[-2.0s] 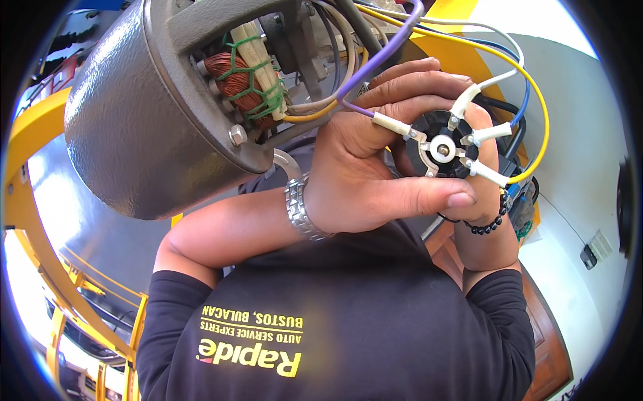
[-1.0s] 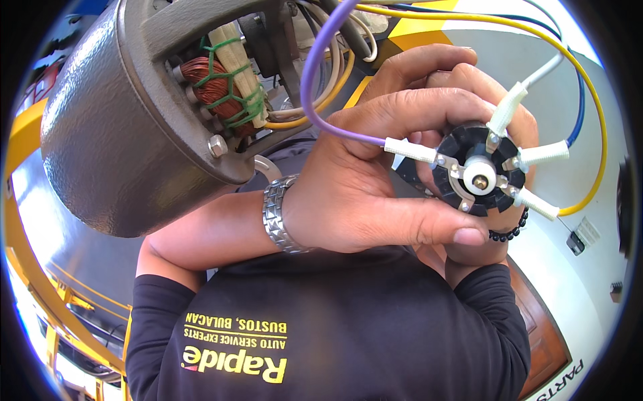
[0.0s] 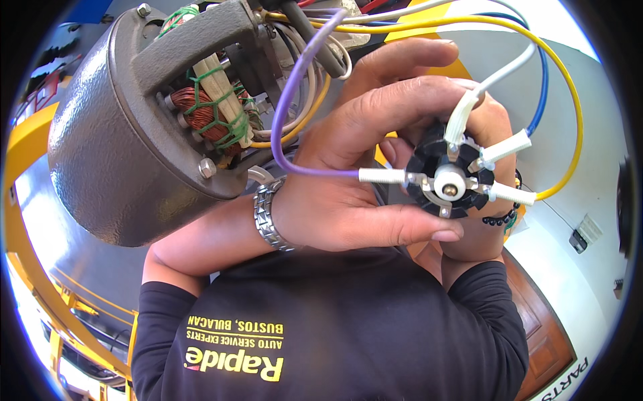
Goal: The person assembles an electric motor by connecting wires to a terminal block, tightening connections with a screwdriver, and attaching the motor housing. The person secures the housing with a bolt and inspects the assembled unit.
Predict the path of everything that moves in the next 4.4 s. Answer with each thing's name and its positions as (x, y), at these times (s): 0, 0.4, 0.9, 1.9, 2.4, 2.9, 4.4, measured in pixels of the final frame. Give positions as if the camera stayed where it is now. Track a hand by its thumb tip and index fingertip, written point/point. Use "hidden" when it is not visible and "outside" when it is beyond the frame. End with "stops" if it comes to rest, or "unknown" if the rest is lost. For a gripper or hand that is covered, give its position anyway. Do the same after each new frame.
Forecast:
round black rotary switch with wired terminals: (449, 175) (453, 174) (420, 153) (373, 185) (359, 190) (361, 216) (352, 202)
left hand: (419, 244)/(471, 82) (420, 249)/(484, 111) (408, 216)/(382, 89) (337, 194)/(341, 146) (332, 220)/(349, 155) (344, 258)/(366, 195) (362, 215)/(364, 166)
right hand: (383, 164)/(377, 114) (382, 168)/(380, 104) (374, 146)/(403, 120) (365, 248)/(338, 135) (392, 253)/(444, 167) (368, 248)/(345, 194) (365, 237)/(337, 163)

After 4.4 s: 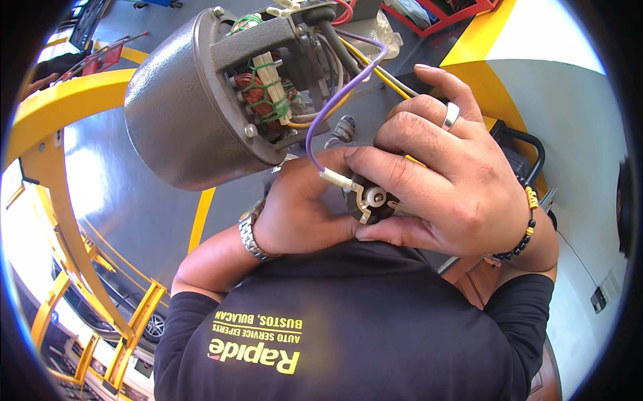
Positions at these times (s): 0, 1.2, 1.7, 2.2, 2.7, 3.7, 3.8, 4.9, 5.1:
round black rotary switch with wired terminals: (373, 198) (369, 184) (371, 201) (386, 198) (398, 160) (368, 184) (366, 186) (369, 174) (349, 166)
left hand: (381, 215)/(390, 169) (374, 191)/(386, 162) (371, 216)/(389, 182) (388, 217)/(386, 181) (410, 197)/(394, 178) (390, 185)/(380, 182) (390, 184)/(379, 180) (378, 190)/(375, 168) (368, 187)/(363, 169)
right hand: (379, 234)/(360, 156) (364, 217)/(363, 152) (379, 224)/(371, 167) (381, 205)/(390, 164) (401, 159)/(396, 127) (376, 160)/(389, 150) (375, 158)/(389, 149) (572, 239)/(529, 120) (567, 219)/(521, 117)

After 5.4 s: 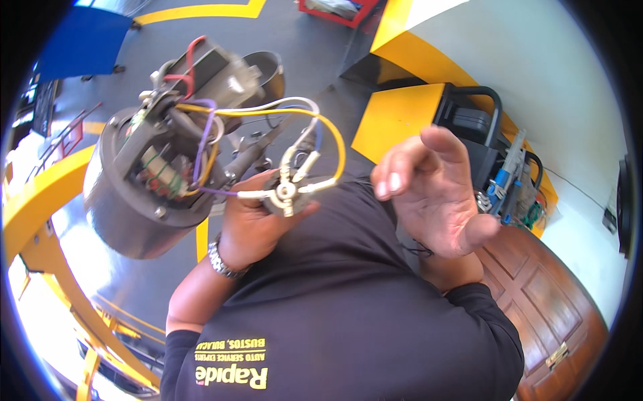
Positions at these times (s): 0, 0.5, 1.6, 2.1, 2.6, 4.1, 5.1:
round black rotary switch with wired terminals: (286, 191) (311, 201) (309, 224) (306, 230) (310, 228) (312, 228) (316, 212)
left hand: (314, 207)/(304, 191) (321, 212)/(314, 193) (312, 224)/(318, 188) (311, 233)/(320, 198) (316, 230)/(323, 188) (321, 233)/(326, 182) (321, 219)/(323, 181)
right hand: (512, 213)/(435, 116) (327, 243)/(303, 174) (323, 275)/(270, 214) (321, 277)/(265, 220) (315, 278)/(264, 221) (311, 269)/(257, 219) (330, 279)/(263, 207)

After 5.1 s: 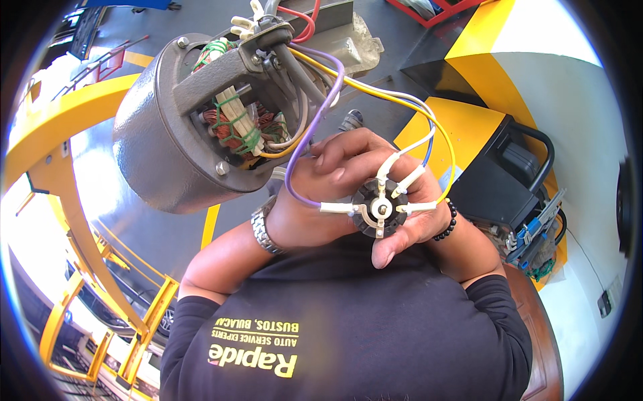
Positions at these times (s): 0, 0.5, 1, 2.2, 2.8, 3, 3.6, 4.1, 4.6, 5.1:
round black rotary switch with wired terminals: (381, 208) (374, 205) (377, 219) (375, 210) (385, 228) (384, 224) (379, 224) (363, 203) (349, 211) (349, 219)
left hand: (376, 213)/(391, 177) (362, 210)/(374, 172) (347, 212)/(363, 182) (366, 204)/(381, 177) (365, 220)/(400, 181) (367, 219)/(401, 185) (362, 221)/(384, 190) (354, 211)/(373, 169) (350, 213)/(372, 170) (341, 225)/(370, 185)
right hand: (381, 280)/(337, 189) (376, 265)/(339, 197) (377, 273)/(335, 212) (382, 265)/(341, 206) (401, 279)/(355, 232) (399, 280)/(352, 231) (399, 279)/(348, 228) (381, 258)/(336, 196) (379, 263)/(336, 208) (389, 274)/(340, 222)

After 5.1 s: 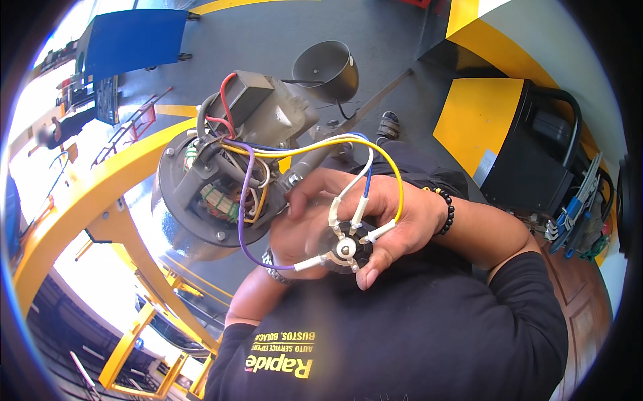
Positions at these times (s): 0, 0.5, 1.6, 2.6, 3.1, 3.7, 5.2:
round black rotary switch with wired terminals: (346, 248) (346, 262) (356, 262) (343, 277) (345, 282) (350, 292) (368, 232)
left hand: (354, 248)/(371, 209) (348, 227)/(362, 203) (364, 242)/(378, 210) (352, 261)/(355, 217) (347, 283)/(349, 226) (348, 284)/(347, 247) (367, 258)/(370, 224)
right hand: (371, 298)/(322, 257) (366, 305)/(324, 271) (358, 290)/(323, 252) (342, 321)/(287, 262) (358, 328)/(289, 278) (353, 334)/(289, 293) (391, 293)/(329, 231)

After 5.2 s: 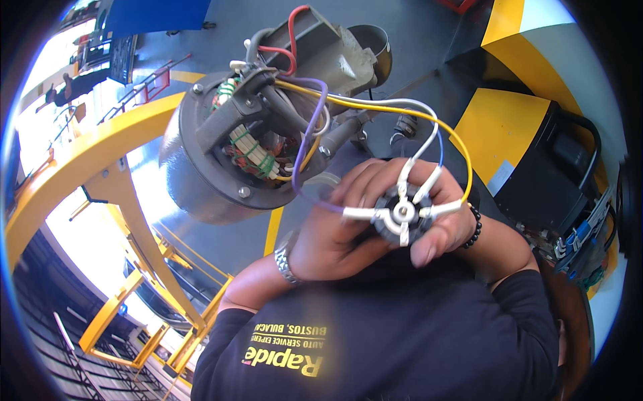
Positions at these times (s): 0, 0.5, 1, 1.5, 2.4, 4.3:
round black rotary switch with wired terminals: (404, 214) (466, 197) (429, 171) (414, 111) (411, 224) (419, 248)
left hand: (390, 244)/(401, 207) (388, 235)/(389, 179) (407, 176)/(422, 125) (390, 123)/(407, 80) (375, 242)/(374, 222) (383, 255)/(366, 273)
right hand: (434, 279)/(367, 205) (501, 188)/(445, 187) (481, 172)/(419, 191) (441, 133)/(405, 132) (401, 251)/(398, 193) (402, 266)/(382, 211)

